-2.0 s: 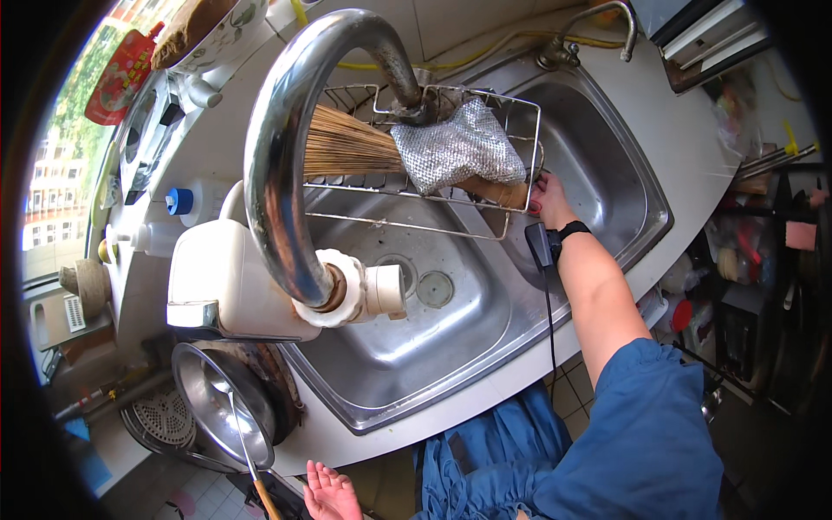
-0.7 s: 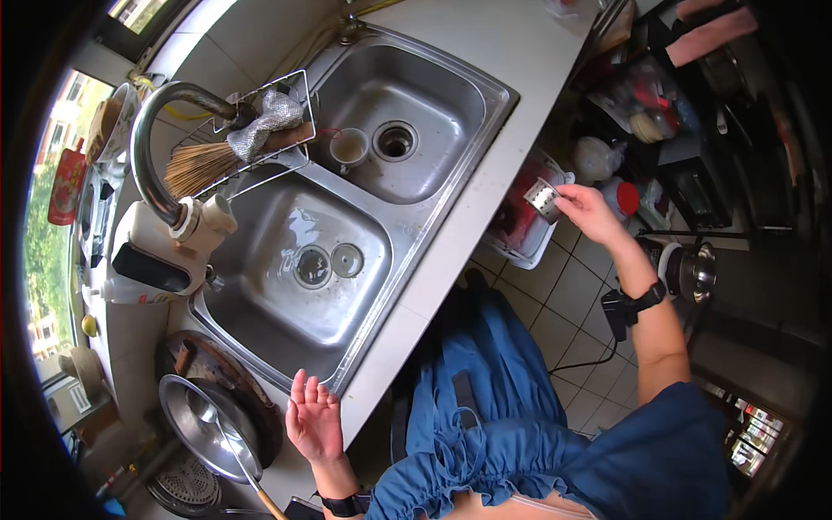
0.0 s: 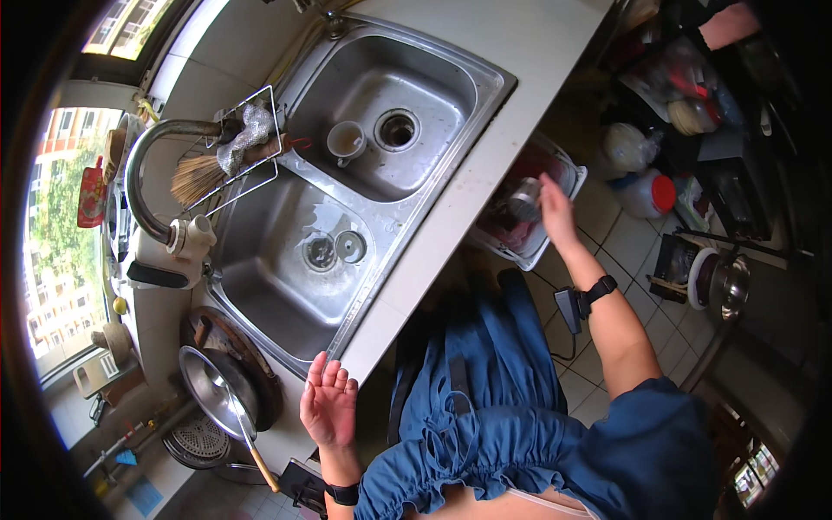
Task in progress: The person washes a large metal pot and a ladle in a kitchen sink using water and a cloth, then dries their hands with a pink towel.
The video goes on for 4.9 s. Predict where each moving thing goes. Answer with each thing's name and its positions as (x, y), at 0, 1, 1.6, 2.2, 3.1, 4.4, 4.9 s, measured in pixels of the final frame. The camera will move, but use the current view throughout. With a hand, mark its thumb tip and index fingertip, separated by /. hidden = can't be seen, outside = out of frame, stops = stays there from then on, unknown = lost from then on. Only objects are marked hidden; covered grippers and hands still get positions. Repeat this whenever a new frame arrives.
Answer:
metal sink strainer basket: (525, 199) (399, 134) (391, 133) stops
left hand: (308, 386)/(321, 355) (344, 405)/(353, 376) (352, 442)/(353, 418) (253, 375)/(259, 351) (251, 266)/(262, 244) (266, 238)/(287, 219) (286, 235)/(287, 221)
right hand: (528, 201)/(527, 193) (418, 147)/(421, 137) (365, 109)/(365, 109) (309, 69)/(285, 91) (249, 228)/(248, 239) (270, 226)/(275, 229) (262, 233)/(261, 241)

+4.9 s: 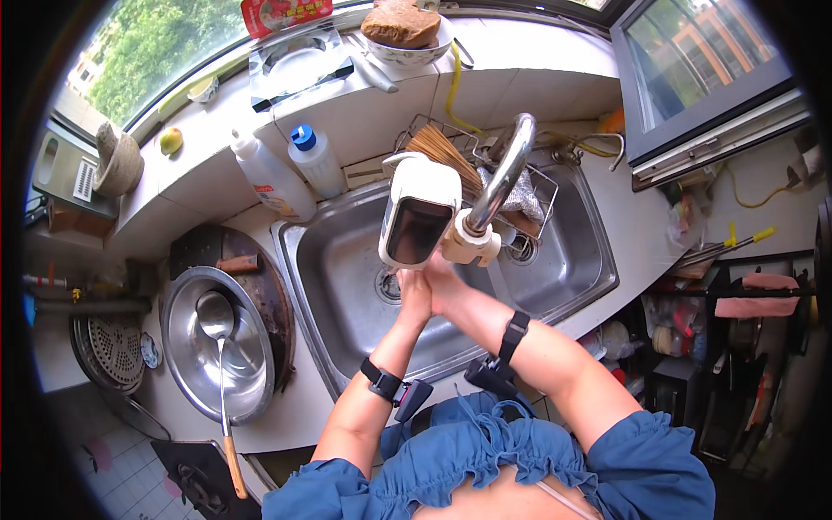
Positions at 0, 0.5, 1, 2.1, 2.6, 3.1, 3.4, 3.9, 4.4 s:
left hand: (421, 265)/(422, 252) (398, 263)/(410, 252) (395, 267)/(414, 254) (391, 305)/(379, 277) (426, 394)/(414, 358) (387, 391)/(390, 363) (560, 389)/(575, 353) (693, 374)/(705, 345) (719, 345)/(721, 335)
right hand: (413, 249)/(402, 253) (403, 262)/(409, 272) (395, 263)/(395, 278) (502, 233)/(484, 243) (450, 325)/(447, 365) (485, 379)/(481, 368) (608, 394)/(597, 391) (699, 352)/(702, 341) (726, 292)/(727, 290)

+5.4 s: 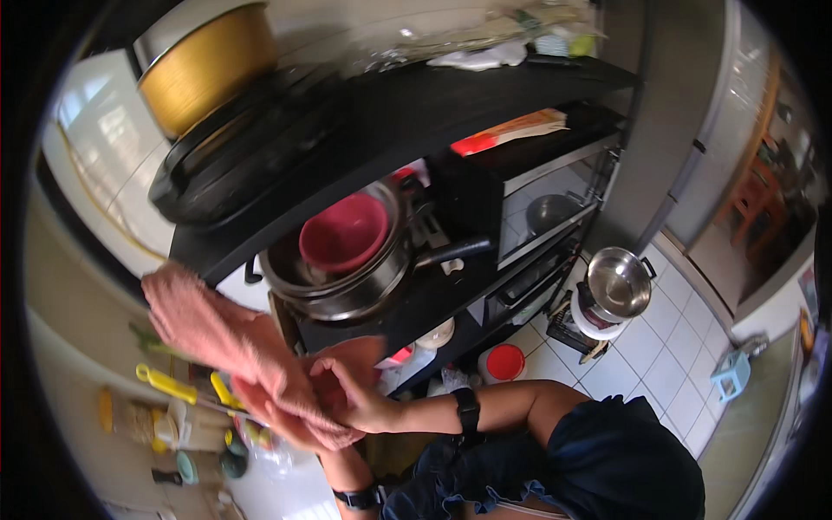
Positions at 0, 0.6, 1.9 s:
pink towel: (250, 354) (282, 335) hidden
left hand: (272, 408)/(253, 375) (287, 391)/(292, 358) unknown
right hand: (313, 410)/(308, 375) (287, 369)/(271, 329) (673, 424)/(675, 425)

